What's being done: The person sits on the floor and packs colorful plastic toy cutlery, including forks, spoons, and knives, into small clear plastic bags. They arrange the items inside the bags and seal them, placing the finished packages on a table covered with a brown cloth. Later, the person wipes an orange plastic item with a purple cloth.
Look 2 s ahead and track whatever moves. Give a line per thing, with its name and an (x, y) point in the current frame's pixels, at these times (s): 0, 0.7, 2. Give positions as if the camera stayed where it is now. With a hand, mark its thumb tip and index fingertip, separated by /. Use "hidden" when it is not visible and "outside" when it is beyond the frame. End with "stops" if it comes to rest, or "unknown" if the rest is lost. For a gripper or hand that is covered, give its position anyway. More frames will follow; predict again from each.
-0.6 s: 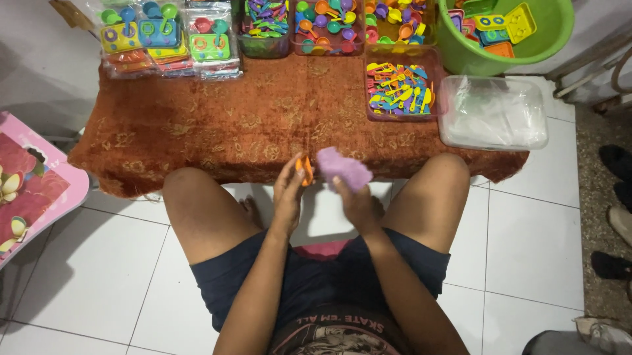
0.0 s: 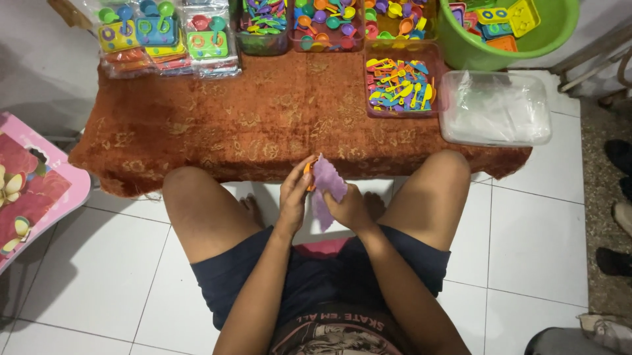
purple cloth: (328, 187) (313, 191) (318, 184)
left hand: (308, 175)/(312, 157) (291, 168)/(311, 160) (296, 175)/(309, 167)
right hand: (325, 195)/(327, 199) (326, 210)/(306, 188) (321, 206)/(312, 185)

